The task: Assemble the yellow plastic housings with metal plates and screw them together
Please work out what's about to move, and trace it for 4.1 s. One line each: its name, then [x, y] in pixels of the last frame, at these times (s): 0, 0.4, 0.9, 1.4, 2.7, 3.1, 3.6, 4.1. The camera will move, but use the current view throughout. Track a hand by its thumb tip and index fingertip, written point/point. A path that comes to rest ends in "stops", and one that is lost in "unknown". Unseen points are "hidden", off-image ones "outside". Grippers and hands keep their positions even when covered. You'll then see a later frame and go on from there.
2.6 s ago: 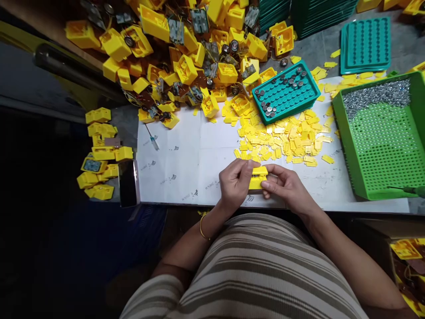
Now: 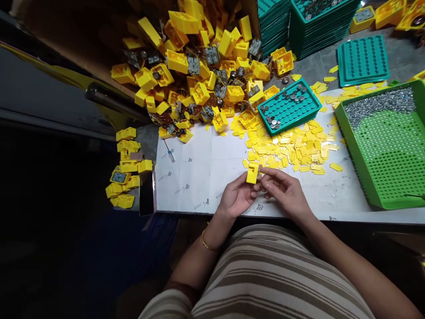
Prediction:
yellow housing with battery slot: [253, 174] [257, 175] [261, 181] [256, 178] [254, 183] [255, 186] [247, 181] [219, 161]
left hand: [250, 171]/[256, 172] [250, 177]/[260, 179] [254, 176]/[264, 183] [254, 178]/[258, 167] [264, 192]/[262, 175] [266, 193]/[264, 176] [242, 177]/[253, 169] [233, 169]/[224, 151]
right hand: [261, 184]/[257, 171] [262, 181]/[256, 164] [260, 192]/[256, 175] [266, 188]/[258, 164] [264, 192]/[255, 173] [265, 192]/[257, 173] [254, 190]/[251, 167] [258, 177]/[250, 166]

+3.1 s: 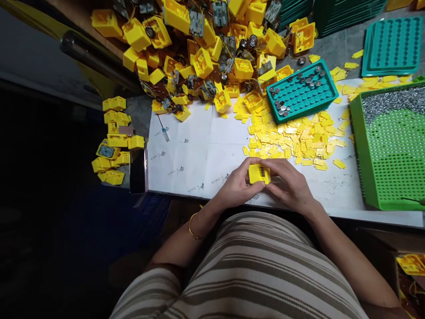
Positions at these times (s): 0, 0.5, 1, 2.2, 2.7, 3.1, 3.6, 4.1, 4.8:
yellow housing with battery slot: [259, 175] [251, 169] [222, 145] [195, 140] [142, 157] [90, 168] [82, 162] stops
open yellow plastic housing: [222, 101] [222, 101] [222, 101] [222, 101] [222, 101] [222, 101] [222, 101] [217, 96] [185, 119]
left hand: [265, 183]/[265, 166] [243, 165]/[254, 157] [233, 155]/[224, 135] [186, 138]/[203, 133] [147, 156]/[143, 149] [109, 161]/[109, 162] [133, 146]/[138, 141] [228, 103]/[212, 93] [172, 109]/[199, 112]
right hand: [264, 182]/[260, 161] [254, 179]/[254, 155] [259, 166]/[253, 153] [258, 168]/[252, 166] [255, 174]/[252, 169] [255, 173]/[252, 168] [261, 166]/[253, 163] [265, 155]/[258, 152] [224, 117]/[229, 101]

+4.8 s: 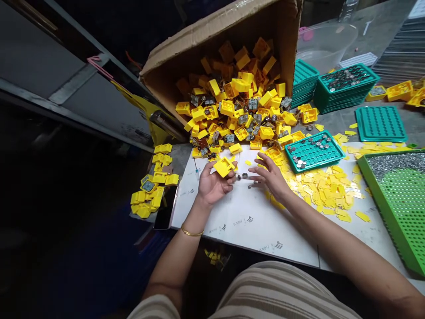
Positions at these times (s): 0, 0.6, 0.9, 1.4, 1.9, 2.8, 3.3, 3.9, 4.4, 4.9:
open yellow plastic housing: [224, 167] [222, 164] [225, 168] [221, 167] [221, 175] [213, 172] [212, 171] [225, 177] [232, 178] [232, 178]
shallow yellow plastic housing: hidden hidden hidden hidden [250, 185] [244, 173] [239, 174] [245, 168] [247, 166] hidden
left hand: [217, 161]/[235, 163] [217, 157]/[237, 162] [220, 160]/[237, 172] [216, 159]/[232, 171] [218, 170]/[230, 177] [208, 167]/[223, 170] [207, 165]/[222, 167] [233, 186]/[232, 171] [238, 169]/[236, 159] [230, 153]/[231, 157]
right hand: [255, 168]/[257, 155] [249, 162]/[244, 146] [247, 166]/[243, 162] [236, 177]/[226, 161] [228, 153]/[237, 156] [243, 167]/[238, 166] [240, 168]/[237, 162] [246, 157]/[241, 155] [238, 158]/[230, 151] [237, 164]/[236, 145]

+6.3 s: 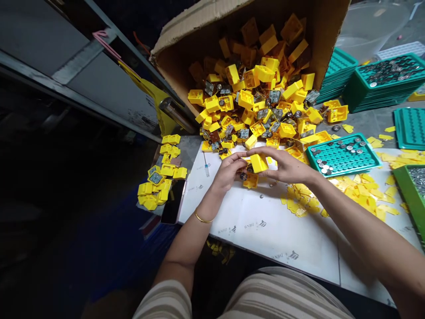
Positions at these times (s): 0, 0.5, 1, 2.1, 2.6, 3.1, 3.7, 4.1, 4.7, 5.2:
open yellow plastic housing: [250, 181] [263, 189] [254, 188] [262, 152] stops
yellow housing with wired board and buzzer: [258, 163] [264, 153] [260, 163] [265, 163] [266, 162] [271, 161] [282, 141] [294, 170] [266, 240] [268, 243]
shallow yellow plastic housing: hidden hidden hidden [265, 187] [262, 181] [241, 177] [241, 174] [240, 160] stops
left hand: [249, 164]/[249, 157] [259, 175]/[259, 174] [250, 167]/[246, 176] [261, 180]/[264, 173] [254, 177]/[256, 177] [240, 167]/[235, 172] [236, 164]/[229, 171] [272, 189]/[289, 190] [273, 225]/[276, 222] [272, 234]/[278, 219]
right hand: [258, 173]/[247, 154] [261, 163]/[256, 144] [262, 170]/[249, 157] [265, 162]/[258, 156] [267, 166]/[259, 156] [263, 166]/[257, 154] [280, 139]/[279, 139] [298, 174]/[298, 164] [266, 209]/[258, 203] [277, 199]/[263, 193]

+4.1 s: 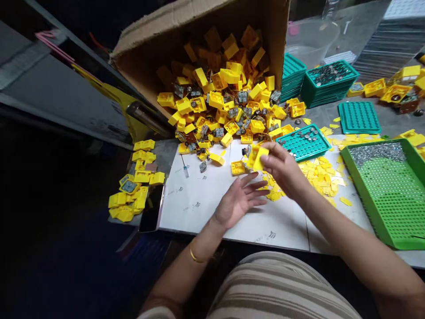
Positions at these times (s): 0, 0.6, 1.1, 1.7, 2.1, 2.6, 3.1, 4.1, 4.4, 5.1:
yellow housing with wired board and buzzer: [257, 158] [245, 228] [247, 230] [285, 225] [288, 211] [284, 216] [296, 219] [292, 231] [293, 234] [290, 232]
left hand: [241, 177]/[259, 178] [250, 212]/[254, 211] [248, 220]/[255, 207] [290, 235]/[297, 211] [291, 222]/[289, 194] [291, 228]/[284, 204] [316, 237]/[297, 214] [294, 226]/[292, 219] [296, 229]/[294, 225] [292, 227]/[293, 220]
right hand: [259, 160]/[261, 153] [243, 200]/[236, 196] [252, 189]/[239, 185] [309, 213]/[306, 201] [322, 225]/[315, 207] [320, 223]/[318, 213] [323, 222]/[319, 214] [288, 188]/[282, 186] [282, 176]/[276, 169] [312, 205]/[309, 198]

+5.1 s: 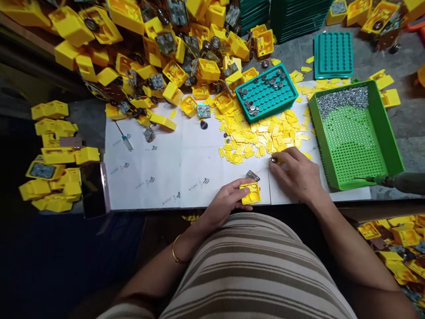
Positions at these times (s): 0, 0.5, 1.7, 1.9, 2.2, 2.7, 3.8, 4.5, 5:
yellow housing with wired board and buzzer: [250, 193] [249, 192] [263, 180] [264, 180] [264, 181] [263, 182] [263, 184] [263, 174] [263, 175]
left hand: [252, 188]/[255, 182] [250, 188]/[255, 183] [257, 170]/[266, 167] [259, 171]/[268, 168] [264, 176]/[270, 169] [263, 179]/[269, 171] [268, 198]/[271, 175] [271, 187]/[271, 161] [266, 189]/[270, 162]
right hand: [274, 164]/[272, 158] [275, 181]/[270, 175] [270, 185]/[268, 180] [269, 186]/[268, 182] [270, 188]/[269, 187] [268, 190]/[268, 189] [269, 191]/[265, 189] [269, 181]/[269, 177] [273, 184]/[266, 179]

